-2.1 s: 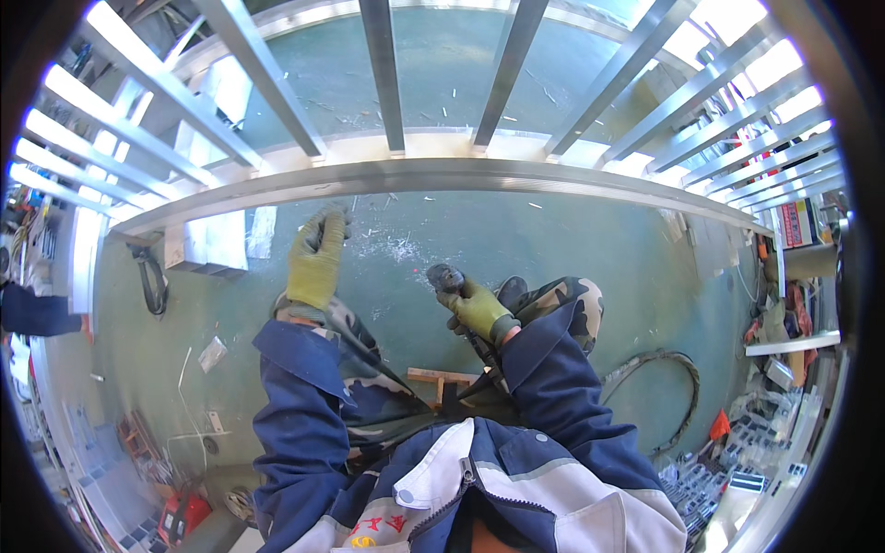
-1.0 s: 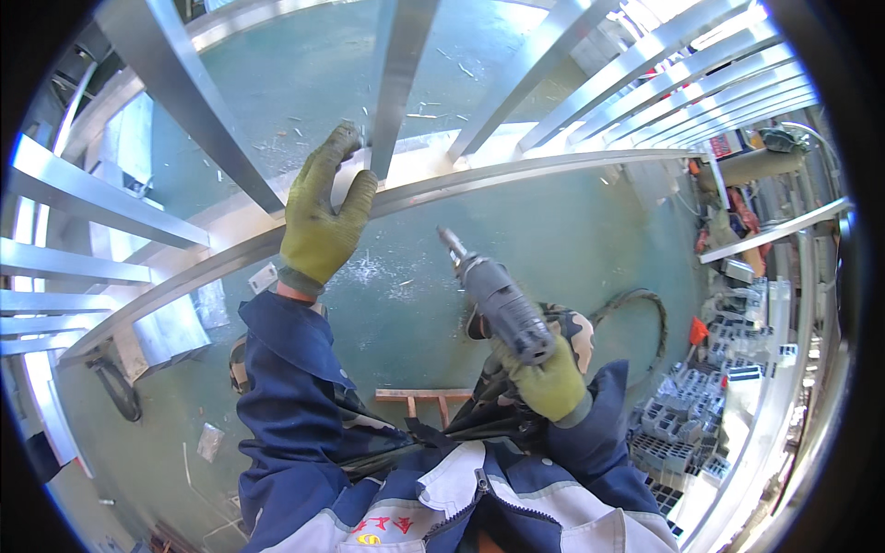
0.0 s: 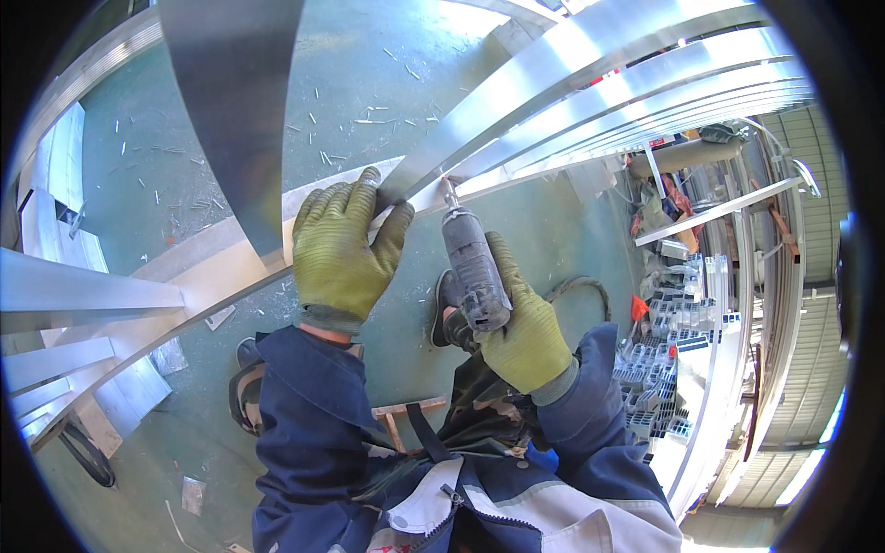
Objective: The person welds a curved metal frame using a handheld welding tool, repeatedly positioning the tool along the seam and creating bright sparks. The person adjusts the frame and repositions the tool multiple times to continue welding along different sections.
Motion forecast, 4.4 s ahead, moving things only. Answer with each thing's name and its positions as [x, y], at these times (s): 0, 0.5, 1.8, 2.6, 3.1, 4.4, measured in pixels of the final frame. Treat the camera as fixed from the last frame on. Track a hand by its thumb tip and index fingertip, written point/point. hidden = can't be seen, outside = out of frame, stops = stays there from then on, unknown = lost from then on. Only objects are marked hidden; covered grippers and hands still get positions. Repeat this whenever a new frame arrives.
handheld welding gun: [474, 270] [472, 267] [481, 283] [452, 320] [396, 335] [320, 371]
left hand: [400, 210]/[379, 176] [401, 205]/[376, 184] [401, 201]/[373, 191] [381, 199]/[374, 198] [389, 242]/[354, 204] [255, 489]/[230, 481]
right hand: [478, 311]/[494, 239] [475, 308]/[492, 231] [495, 330]/[499, 245] [450, 358]/[440, 324] [382, 346]/[380, 336] [326, 393]/[316, 372]

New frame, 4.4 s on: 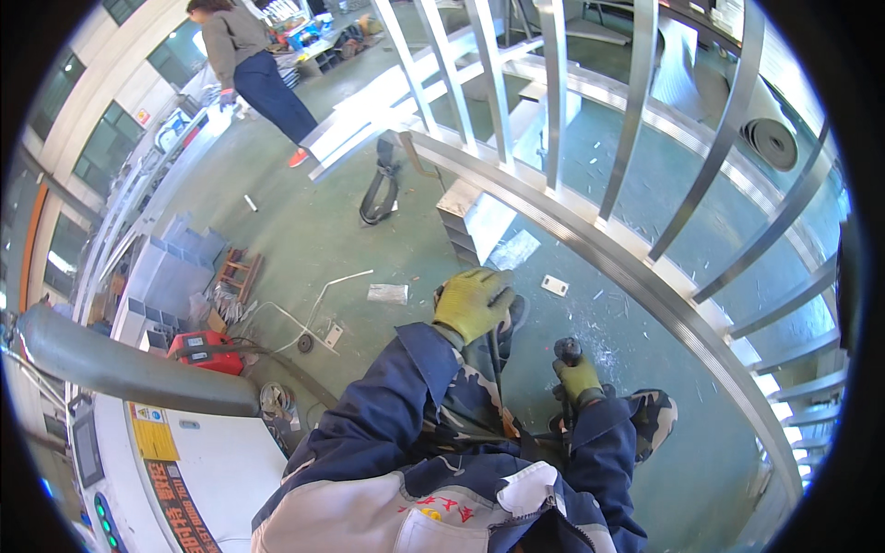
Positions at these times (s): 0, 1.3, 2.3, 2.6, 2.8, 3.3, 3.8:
handheld welding gun: [568, 354] [522, 309] [477, 270] [478, 273] [452, 262] [449, 267] [431, 265]
left hand: [510, 294]/[510, 277] [476, 362]/[475, 362] [424, 315]/[427, 316] [417, 305]/[419, 307] [410, 311]/[412, 312] [393, 300]/[397, 298] [411, 141]/[420, 134]
right hand: [556, 362]/[563, 355] [512, 308]/[519, 307] [468, 264]/[478, 261] [468, 271]/[478, 270] [440, 263]/[450, 270] [435, 266]/[448, 272] [418, 265]/[431, 272]

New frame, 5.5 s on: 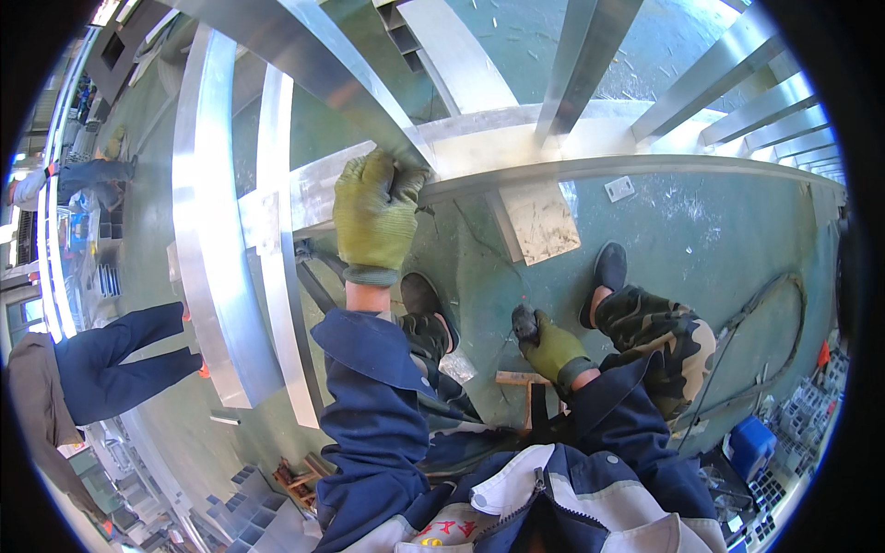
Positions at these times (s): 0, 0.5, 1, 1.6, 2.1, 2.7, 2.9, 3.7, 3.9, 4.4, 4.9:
left hand: [420, 170]/[409, 157] [418, 172]/[412, 162] [415, 164]/[408, 136] [421, 167]/[410, 161] [418, 162]/[409, 143] [421, 170]/[413, 161] [393, 163]/[383, 126] [411, 167]/[403, 146] [422, 174]/[415, 156] [425, 167]/[414, 166] [423, 164]/[410, 166]

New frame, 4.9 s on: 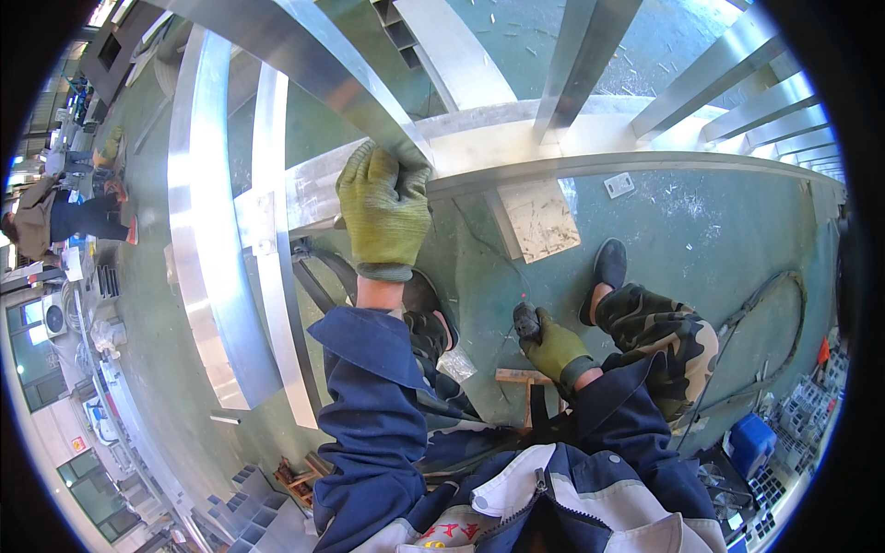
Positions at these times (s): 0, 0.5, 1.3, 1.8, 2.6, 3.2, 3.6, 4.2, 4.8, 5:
handheld welding gun: [527, 322] [527, 322] [528, 321] [531, 320] [626, 297] [624, 211] [593, 191] [582, 191] stops
left hand: [421, 162]/[407, 164] [419, 156]/[406, 156] [419, 157]/[406, 153] [373, 160]/[362, 122] outside outside outside outside/[355, 11] outside/[327, 9] outside
right hand: [526, 338]/[541, 311] [526, 338]/[542, 311] [526, 338]/[540, 311] [526, 337]/[539, 313] [627, 350]/[606, 309] [649, 241]/[605, 227] [613, 212]/[576, 207] [597, 216]/[565, 206] [587, 215]/[555, 206] [581, 218]/[553, 206]

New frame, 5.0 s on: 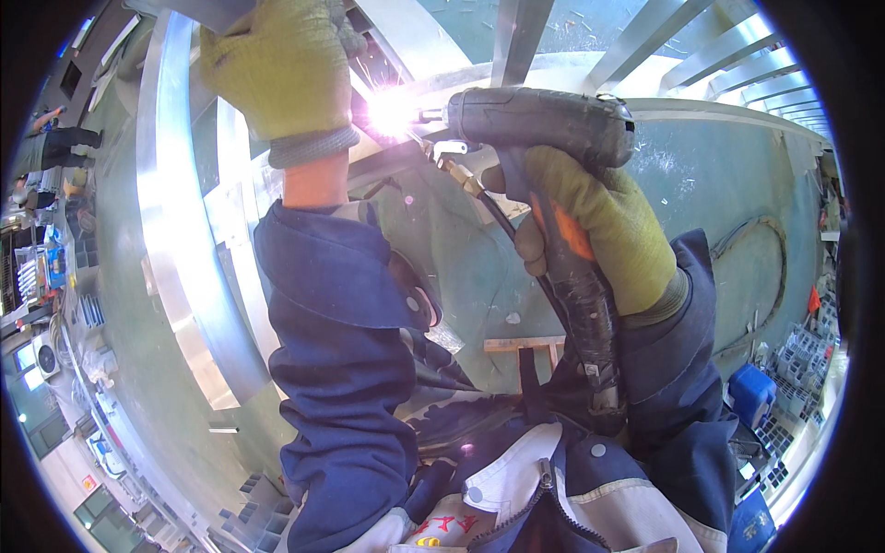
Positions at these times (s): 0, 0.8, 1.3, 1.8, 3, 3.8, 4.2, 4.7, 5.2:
handheld welding gun: [536, 131] [538, 158] [573, 196] [521, 242] [259, 135] [282, 102] [286, 104] [292, 101] [299, 101]
left hand: outside outside outside [312, 9]/outside outside outside outside outside outside
right hand: [542, 152]/[515, 149] [542, 180]/[506, 196] [567, 236]/[539, 207] [516, 305]/[498, 228] [338, 200]/[308, 171] [367, 159]/[334, 142] [377, 171]/[332, 135] [395, 185]/[339, 129] [395, 181]/[347, 132]

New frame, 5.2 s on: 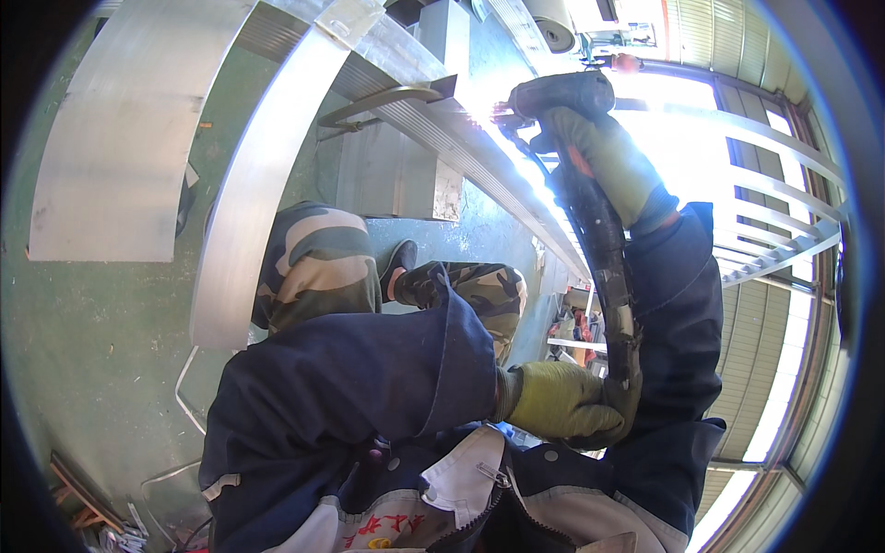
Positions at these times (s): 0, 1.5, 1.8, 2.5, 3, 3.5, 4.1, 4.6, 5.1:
handheld welding gun: [560, 100] [481, 237] [447, 239] [428, 263] stops
left hand: [612, 422]/[602, 419] [519, 324]/[505, 341] [504, 238]/[500, 232] [519, 145]/[517, 121] [487, 143]/[493, 130] [502, 142]/[497, 133] stops
right hand: [546, 166]/[541, 125] [481, 254]/[462, 240] [438, 262]/[433, 250] [431, 278]/[411, 276] [436, 281]/[415, 278] [437, 282]/[417, 280] [435, 281]/[414, 279] [431, 280]/[413, 277] [440, 280]/[421, 272]

